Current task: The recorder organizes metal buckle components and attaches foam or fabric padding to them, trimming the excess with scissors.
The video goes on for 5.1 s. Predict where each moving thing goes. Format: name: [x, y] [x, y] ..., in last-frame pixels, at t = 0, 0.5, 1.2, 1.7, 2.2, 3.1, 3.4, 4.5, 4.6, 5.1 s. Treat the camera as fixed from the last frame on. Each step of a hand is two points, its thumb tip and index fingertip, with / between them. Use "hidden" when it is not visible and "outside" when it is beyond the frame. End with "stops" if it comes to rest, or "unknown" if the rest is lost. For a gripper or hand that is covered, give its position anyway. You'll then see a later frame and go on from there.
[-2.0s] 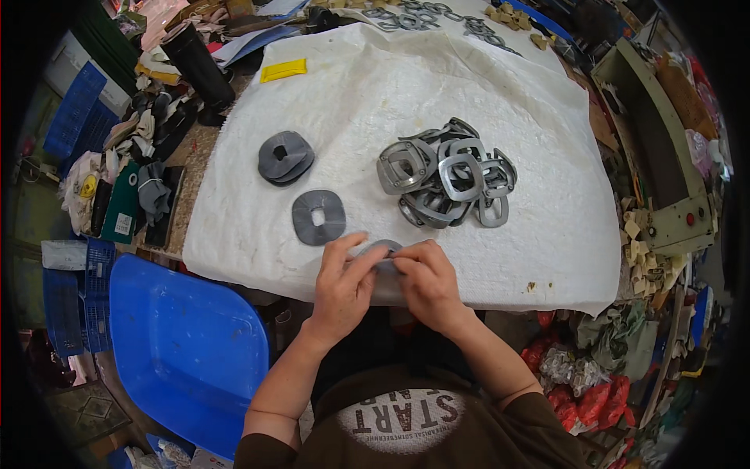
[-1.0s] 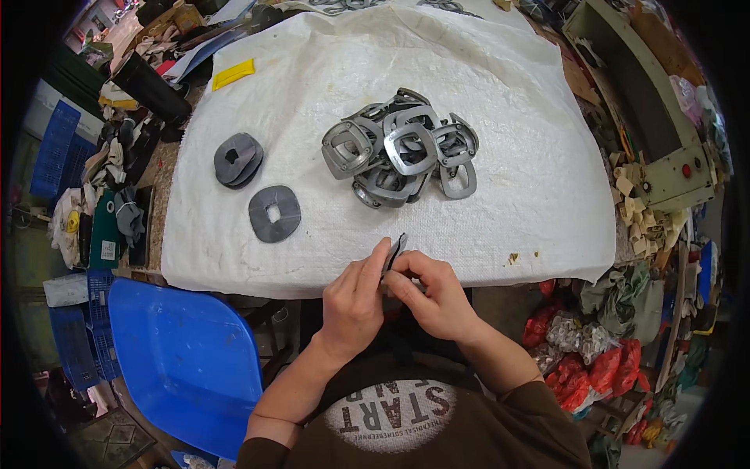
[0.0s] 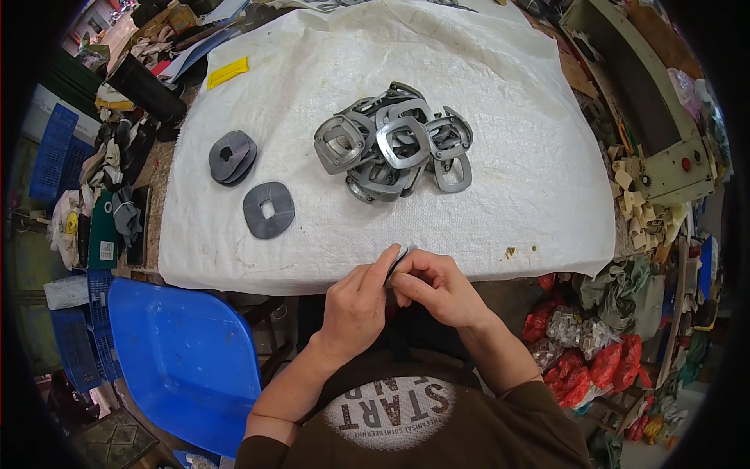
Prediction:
black fabric pad: [398, 260] [398, 257] [403, 259] [403, 255] [406, 259] [404, 262] [410, 260] [409, 258] [409, 259] [415, 258]
left hand: [380, 280]/[393, 245] [386, 279]/[390, 240] [384, 285]/[397, 249] [386, 279]/[392, 240] [381, 285]/[398, 246] [392, 284]/[398, 262] [395, 286]/[402, 266] [394, 282]/[404, 253] [392, 281]/[401, 256] [391, 281]/[409, 248]
right hand: [395, 279]/[395, 285] [395, 277]/[393, 282] [399, 278]/[400, 281] [397, 278]/[397, 281] [400, 282]/[402, 286] [405, 285]/[408, 285] [411, 286]/[412, 287] [410, 281]/[412, 283] [413, 280]/[413, 283] [416, 272]/[413, 277]

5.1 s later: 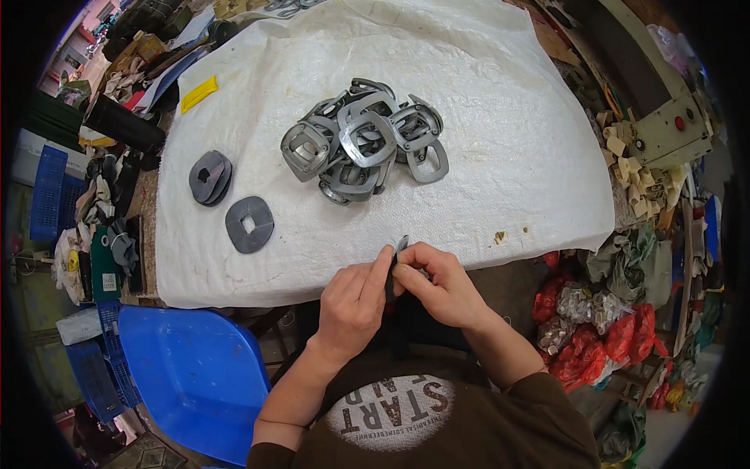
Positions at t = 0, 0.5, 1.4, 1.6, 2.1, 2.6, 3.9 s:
black fabric pad: [396, 256] [396, 256] [394, 256] [393, 255] [371, 253] [362, 250] [378, 259]
left hand: [376, 281]/[387, 246] [374, 282]/[387, 248] [383, 283]/[388, 250] [389, 284]/[389, 250] [341, 248]/[351, 243] [331, 241]/[345, 238] [369, 264]/[378, 263]
right hand: [398, 270]/[396, 275] [399, 270]/[394, 277] [398, 267]/[397, 275] [398, 269]/[396, 275] [473, 258]/[476, 264] [523, 291]/[528, 285] [394, 263]/[395, 256]

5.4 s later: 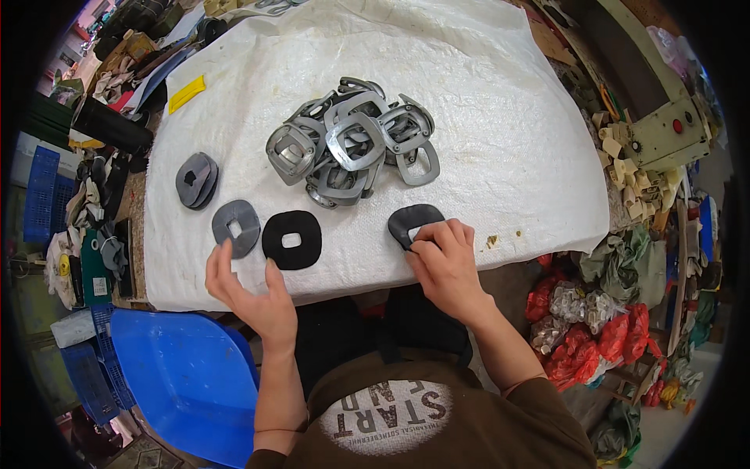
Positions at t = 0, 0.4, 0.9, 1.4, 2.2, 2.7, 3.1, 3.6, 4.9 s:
black fabric pad: [292, 239] [292, 239] [292, 239] [292, 239] [292, 239] [314, 256] [352, 244] [310, 251] [364, 246]
black fabric pad: [415, 226] [380, 241] [395, 250] [442, 214] [431, 228] stops
black fabric pad: hidden hidden [377, 256] [376, 247] [358, 245] [345, 250] stops
left hand: [266, 265]/[240, 245] [377, 282]/[377, 264] [365, 270]/[364, 267] [350, 258]/[348, 258] [276, 265]/[260, 253] [295, 279]/[290, 278] [326, 295]/[320, 283] [320, 273]/[314, 247] [352, 285]/[355, 244]
right hand: [414, 257]/[419, 252] [389, 274]/[393, 265] [420, 251]/[414, 251] [456, 244]/[462, 234] [397, 265]/[390, 254] [347, 296]/[352, 275] [371, 261]/[358, 256] [372, 292]/[373, 286] [365, 295]/[366, 291]

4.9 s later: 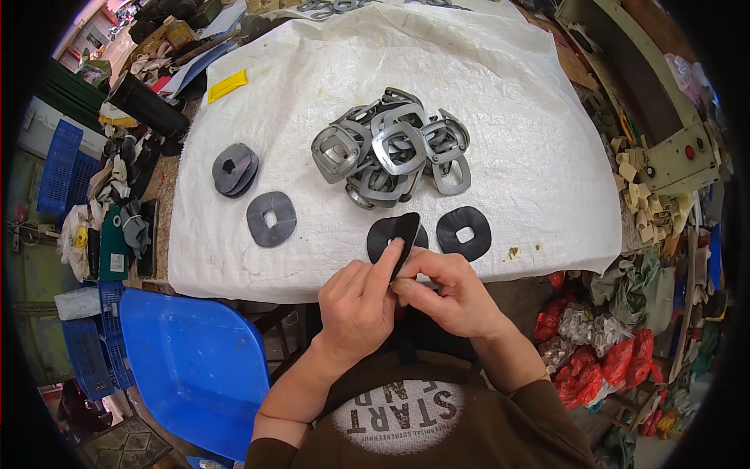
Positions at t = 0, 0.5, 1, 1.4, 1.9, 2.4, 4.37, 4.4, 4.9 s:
black fabric pad: [403, 244] [385, 261] [372, 258] [381, 265] [379, 265] [379, 271] [313, 260] stops
black fabric pad: hidden hidden hidden hidden hidden hidden [433, 239] [430, 240] [381, 248]
left hand: [387, 280]/[395, 241] [362, 265]/[376, 269] [361, 257]/[368, 264] [377, 279]/[382, 274] [382, 283]/[387, 275] [382, 286]/[388, 281] [289, 252]/[284, 255] [287, 252]/[282, 255] [274, 235]/[273, 216]
right hand: [400, 289]/[401, 286] [449, 296]/[451, 298] [519, 304]/[524, 301] [391, 282]/[397, 266] [395, 285]/[397, 271] [396, 286]/[395, 274] [465, 239]/[459, 236] [463, 240]/[457, 237] [408, 248]/[404, 244]

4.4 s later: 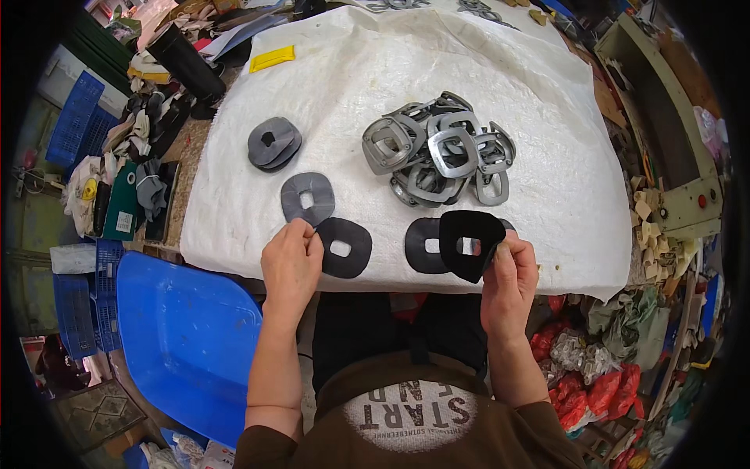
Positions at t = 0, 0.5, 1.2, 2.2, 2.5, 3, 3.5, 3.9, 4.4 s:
black fabric pad: [341, 247] [345, 247] [318, 238] [294, 230] [288, 221] [267, 224] [268, 231] stops
black fabric pad: [507, 229] [507, 229] [507, 229] [507, 229] [511, 232] [507, 241] [505, 242] stops
black fabric pad: [471, 245] [423, 246] [425, 236] [358, 248] stops
grey film-covered pad: [307, 198] [301, 191] [250, 193] stops
left hand: [317, 237]/[310, 239] [305, 217]/[307, 198] [322, 265]/[331, 229] [303, 250]/[309, 217] [298, 244]/[305, 207] [287, 240]/[297, 206] [288, 239]/[281, 200] [269, 233]/[272, 203] [266, 235]/[274, 215]
right hand: [500, 250]/[495, 246] [449, 250]/[446, 245] [431, 247]/[434, 243] [391, 266]/[390, 251] [473, 259]/[476, 246] [455, 289]/[461, 257] [443, 290]/[448, 260] stops

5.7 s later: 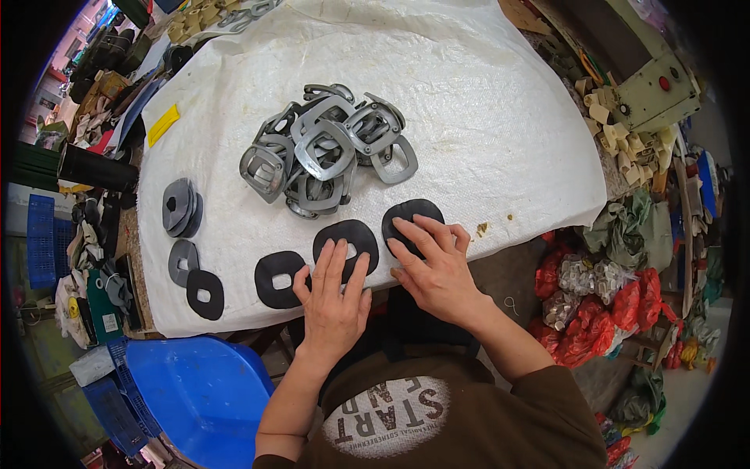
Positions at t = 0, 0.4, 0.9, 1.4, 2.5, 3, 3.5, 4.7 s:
square metal buckle: [394, 159] [394, 159] [394, 159] [394, 159] [394, 159] [434, 144] [410, 244] [417, 231]
left hand: [362, 293]/[362, 257] [367, 294]/[362, 257] [355, 294]/[358, 259] [336, 295]/[337, 254] [305, 284]/[307, 261] [329, 283]/[333, 258] [391, 251]/[393, 228] [376, 272]/[383, 261]
right hand: [402, 273]/[396, 244] [417, 263]/[408, 241] [413, 258]/[403, 241] [388, 281]/[375, 271] [421, 188]/[425, 167] [443, 161]/[450, 157] [432, 278]/[431, 255] [433, 260]/[428, 213]

